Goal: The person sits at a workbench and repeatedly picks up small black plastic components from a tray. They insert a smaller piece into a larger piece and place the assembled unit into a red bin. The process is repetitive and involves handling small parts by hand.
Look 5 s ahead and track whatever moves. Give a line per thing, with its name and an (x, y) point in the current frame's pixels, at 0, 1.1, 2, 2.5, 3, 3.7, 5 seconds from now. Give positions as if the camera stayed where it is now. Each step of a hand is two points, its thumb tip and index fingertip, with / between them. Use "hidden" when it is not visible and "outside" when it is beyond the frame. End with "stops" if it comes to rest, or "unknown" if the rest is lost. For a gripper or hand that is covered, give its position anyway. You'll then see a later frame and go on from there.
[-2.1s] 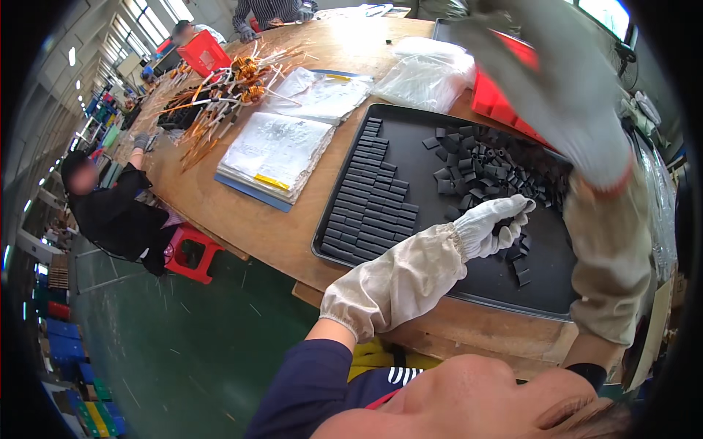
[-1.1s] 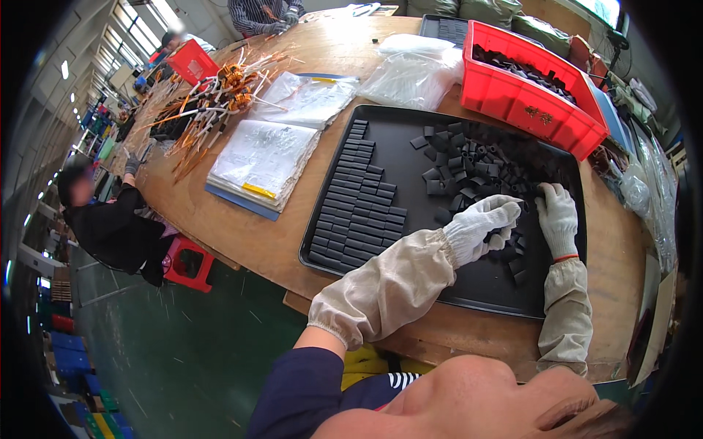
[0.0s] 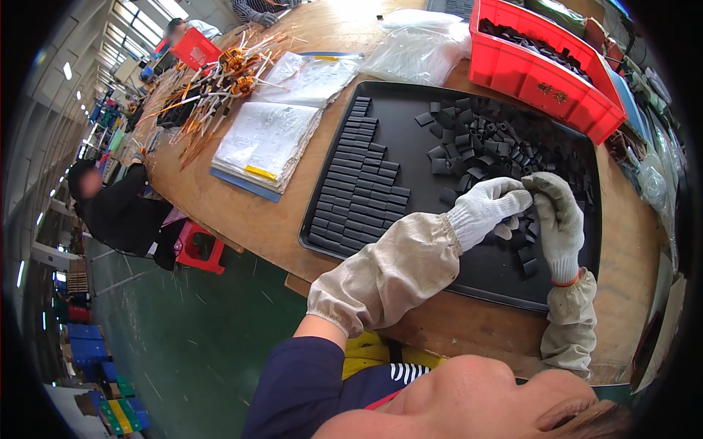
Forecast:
black plastic sleeve: hidden hidden hidden (518, 209) (508, 201) hidden (457, 158)
left hand: (526, 194)/(527, 195) (365, 94)/(366, 87) (516, 200)/(516, 226) (508, 208)/(513, 210) (500, 195)/(508, 206) (520, 206)/(521, 210) (451, 168)/(452, 154)
right hand: (543, 195)/(538, 174) (525, 199)/(526, 180) (505, 227)/(509, 208) (523, 210)/(523, 201) (571, 176)/(572, 167) (559, 171)/(559, 159) (524, 202)/(524, 186)

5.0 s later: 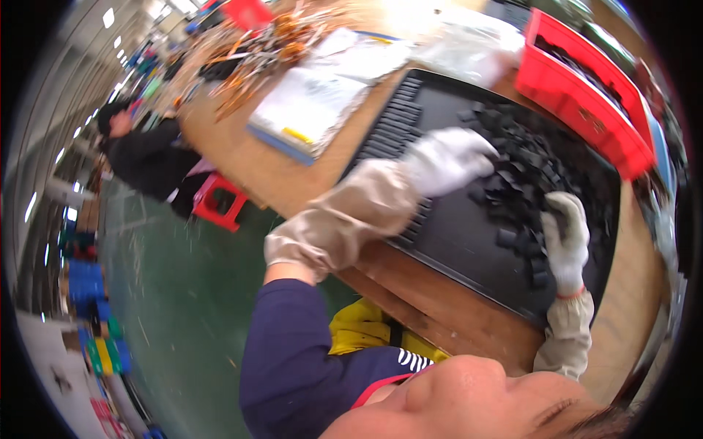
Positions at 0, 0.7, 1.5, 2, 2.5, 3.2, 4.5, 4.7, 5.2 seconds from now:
black plastic sleeve: hidden hidden hidden (538, 213) (535, 194) (539, 206) (414, 74) (413, 75) hidden
left hand: (486, 166)/(489, 153) (413, 101)/(416, 93) (542, 197)/(533, 229) (530, 202)/(535, 215) (531, 186)/(537, 206) (531, 205)/(528, 208) (408, 72)/(412, 66) (407, 71)/(412, 62) (457, 74)/(472, 88)
right hand: (548, 216)/(551, 200) (539, 217)/(543, 203) (530, 229)/(533, 217) (547, 216)/(547, 207) (577, 199)/(580, 191) (549, 213)/(554, 203) (544, 211)/(548, 204) (540, 215)/(545, 206) (547, 210)/(552, 202)

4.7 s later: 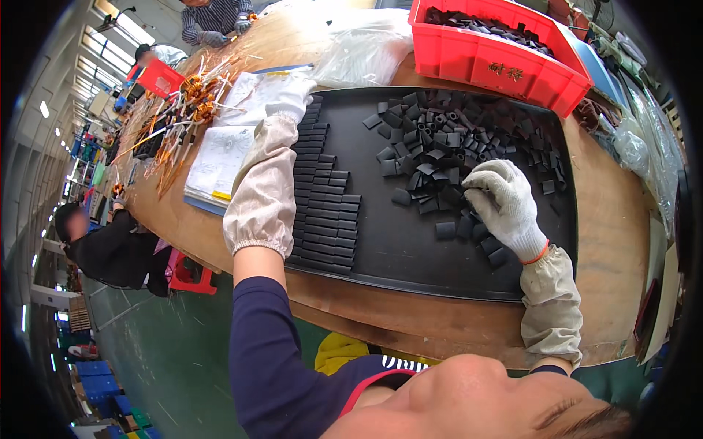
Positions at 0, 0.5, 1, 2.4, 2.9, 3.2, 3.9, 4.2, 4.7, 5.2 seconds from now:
black plastic sleeve: hidden hidden hidden (458, 178) (450, 185) (451, 188) (319, 101) hidden hidden hidden
left hand: (310, 97)/(313, 87) (344, 87)/(367, 93) (435, 164)/(468, 181) (444, 187)/(448, 179) (445, 191)/(446, 182) (440, 195)/(444, 182) (324, 112)/(315, 107) (354, 96)/(366, 98) (432, 158)/(453, 152) (446, 181)/(454, 179)
right hand: (471, 193)/(472, 184) (476, 186)/(477, 177) (454, 213)/(455, 199) (463, 192)/(465, 169) (464, 196)/(463, 185) (463, 198)/(461, 187) (471, 181)/(468, 174) (472, 180)/(469, 168) (446, 212)/(446, 189) (480, 172)/(480, 155)

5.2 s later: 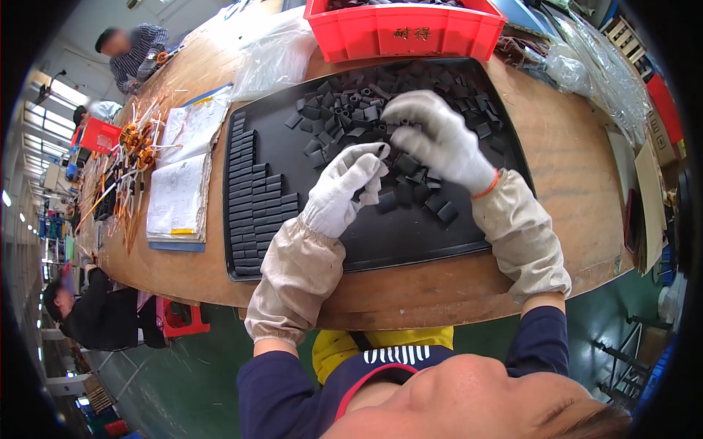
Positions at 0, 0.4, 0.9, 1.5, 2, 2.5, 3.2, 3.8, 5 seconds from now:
black plastic sleeve: (381, 149) (373, 150) (376, 149) (382, 151) (266, 150) hidden hidden hidden hidden
black plastic sleeve: hidden hidden hidden hidden hidden hidden (380, 157) (367, 148) (382, 154)
left hand: (366, 155)/(378, 151) (362, 153)/(373, 151) (371, 157)/(372, 148) (375, 159)/(381, 152) (264, 154)/(263, 144) (262, 142)/(265, 129) (376, 155)/(380, 153) (360, 153)/(368, 148) (378, 161)/(382, 154)
right hand: (400, 136)/(394, 120) (430, 118)/(428, 106) (394, 145)/(384, 129) (394, 159)/(386, 148) (398, 154)/(384, 134) (413, 126)/(406, 110) (389, 164)/(381, 150) (436, 107)/(439, 95) (397, 161)/(391, 149)

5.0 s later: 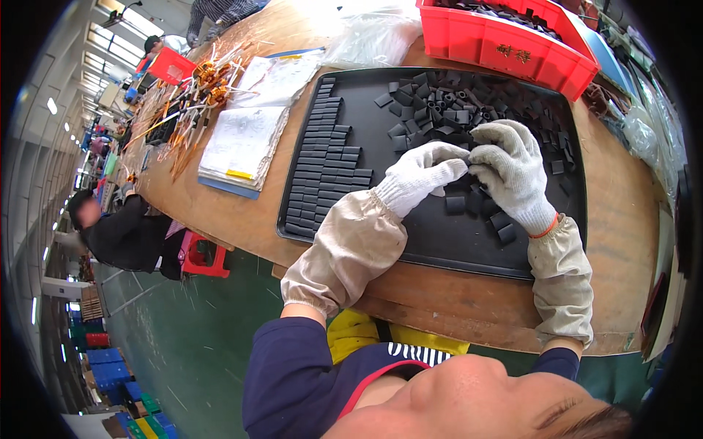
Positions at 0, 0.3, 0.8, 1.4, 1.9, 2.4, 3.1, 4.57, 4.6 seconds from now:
black plastic sleeve: (468, 159) (396, 108) (337, 89) hidden hidden hidden hidden hidden hidden
black plastic sleeve: hidden hidden hidden hidden (462, 159) (448, 135) (466, 151) (335, 99) (334, 99)
left hand: (463, 164)/(466, 158) (391, 115)/(393, 102) (331, 95)/(336, 89) (395, 98)/(436, 118) (452, 155)/(467, 156) (437, 135)/(448, 135) (456, 158)/(460, 148) (336, 121)/(344, 113) (336, 121)/(347, 113)
right hand: (479, 170)/(479, 157) (481, 165)/(479, 144) (483, 161)/(480, 147) (462, 173)/(465, 148) (468, 168)/(467, 156) (511, 127)/(512, 115) (486, 149)/(479, 137) (486, 154)/(485, 142) (487, 153)/(486, 141)

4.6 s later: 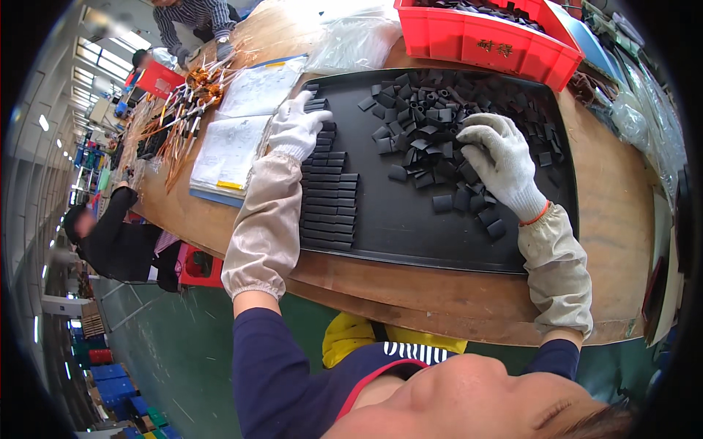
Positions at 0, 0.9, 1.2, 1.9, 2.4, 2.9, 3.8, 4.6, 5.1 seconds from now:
handful of black plastic sleeves: hidden hidden hidden hidden hidden hidden (403, 156) (390, 150) (384, 144)
left hand: (319, 128)/(330, 119) (321, 125)/(337, 117) (330, 128)/(339, 119) (424, 179)/(410, 125) (406, 150)/(415, 124) (411, 149)/(413, 116) (394, 135)/(410, 129) (379, 127)/(392, 117) (373, 128)/(389, 120)

